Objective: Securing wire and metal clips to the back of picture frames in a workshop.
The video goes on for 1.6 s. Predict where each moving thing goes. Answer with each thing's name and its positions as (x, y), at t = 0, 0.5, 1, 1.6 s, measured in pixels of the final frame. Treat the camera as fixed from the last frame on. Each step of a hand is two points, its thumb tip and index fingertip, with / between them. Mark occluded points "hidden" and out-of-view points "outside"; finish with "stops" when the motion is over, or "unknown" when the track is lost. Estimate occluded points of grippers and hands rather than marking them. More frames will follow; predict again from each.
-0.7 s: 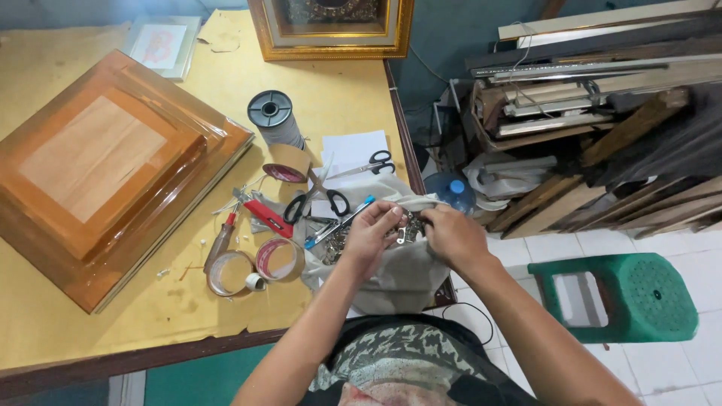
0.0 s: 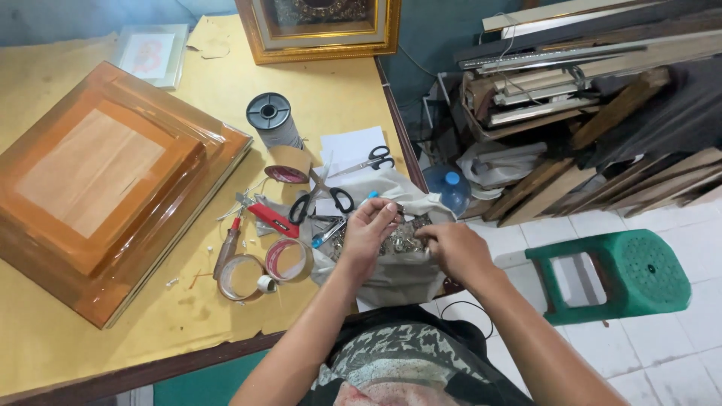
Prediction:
small metal clip: (397, 213) (389, 203) (377, 202) (406, 212)
left hand: (394, 205)/(394, 205) (385, 194)/(387, 193) (375, 190)/(376, 189) (405, 206)/(406, 206)
right hand: (432, 240)/(420, 244) (410, 213)/(413, 203) (408, 246)/(397, 227) (437, 242)/(424, 230)

